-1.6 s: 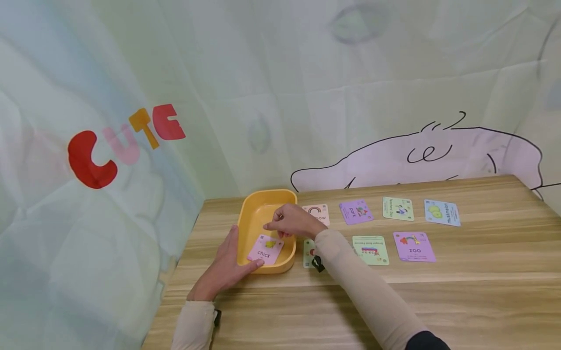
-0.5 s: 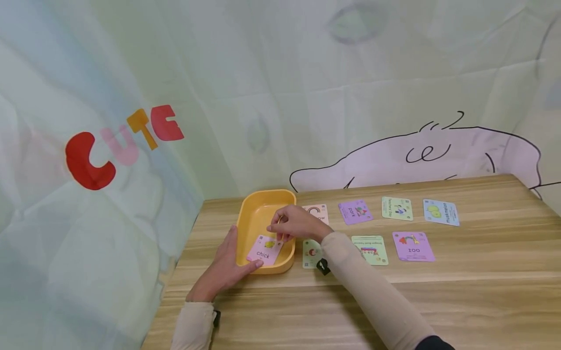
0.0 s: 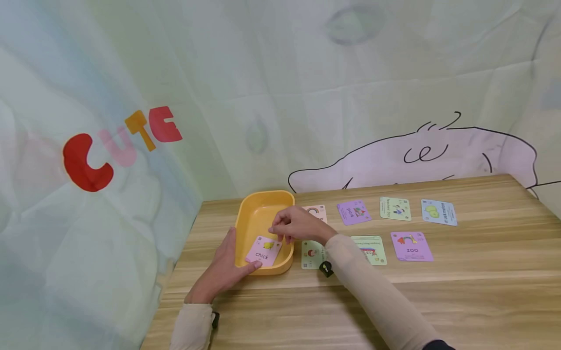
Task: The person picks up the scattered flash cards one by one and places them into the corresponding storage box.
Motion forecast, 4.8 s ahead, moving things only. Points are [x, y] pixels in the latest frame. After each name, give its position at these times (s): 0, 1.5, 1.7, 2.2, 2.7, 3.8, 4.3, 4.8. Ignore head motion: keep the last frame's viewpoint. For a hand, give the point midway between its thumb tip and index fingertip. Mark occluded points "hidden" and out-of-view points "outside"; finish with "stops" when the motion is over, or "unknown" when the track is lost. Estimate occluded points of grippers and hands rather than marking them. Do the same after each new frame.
right hand: [262, 231] [297, 224] [310, 220] [339, 212] [356, 210] [397, 207] [407, 207] [419, 202]

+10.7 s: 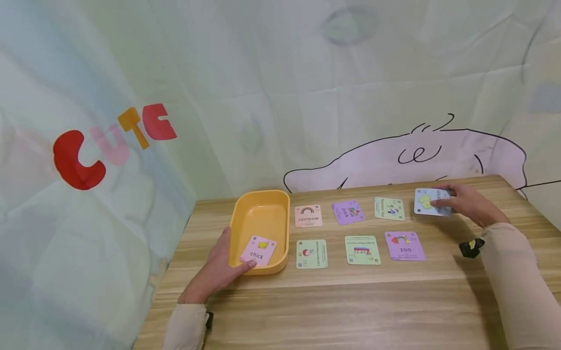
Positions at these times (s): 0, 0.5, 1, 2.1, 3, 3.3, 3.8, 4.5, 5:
light blue muskmelon flash card: [433, 202] [422, 198] [405, 194] [372, 193] [347, 195] [339, 197] [325, 202] [304, 209] [296, 213]
right hand: [418, 195] [407, 192] [390, 188] [359, 187] [335, 189] [327, 192] [312, 196] [291, 203] [282, 206]

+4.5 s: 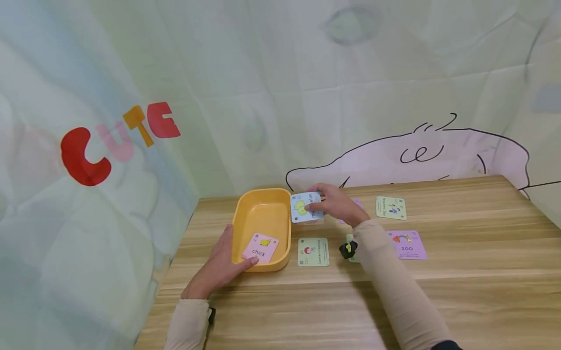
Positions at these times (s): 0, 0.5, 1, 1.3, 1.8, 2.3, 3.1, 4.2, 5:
light blue muskmelon flash card: [307, 207] [298, 211] [291, 214] [286, 216] [278, 219] [270, 222] stops
right hand: [294, 201] [285, 204] [278, 207] [274, 209] [266, 212] [259, 215] stops

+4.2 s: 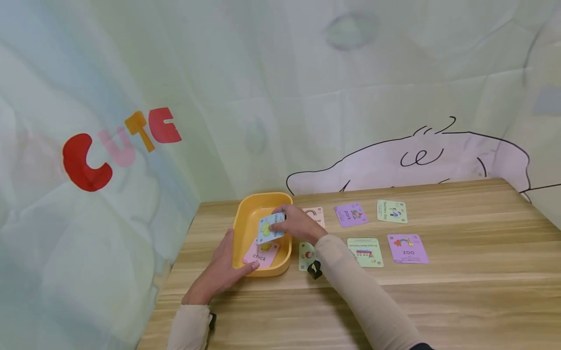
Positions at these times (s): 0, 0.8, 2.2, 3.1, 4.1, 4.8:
light blue muskmelon flash card: [271, 228] [270, 228] [270, 229] [270, 228] [267, 248] [267, 248]

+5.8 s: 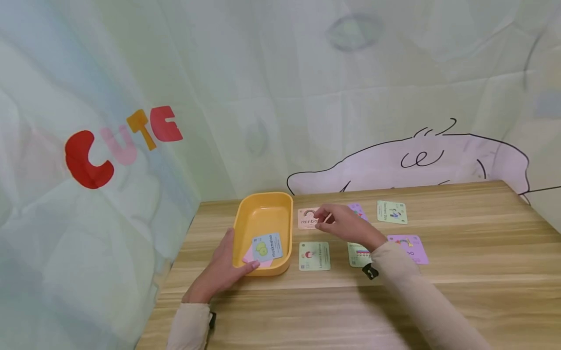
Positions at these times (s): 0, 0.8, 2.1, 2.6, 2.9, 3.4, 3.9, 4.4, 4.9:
right hand: [305, 222] [369, 219] [391, 241] [393, 243] [393, 242] [391, 243] [391, 240] [391, 236] [390, 232]

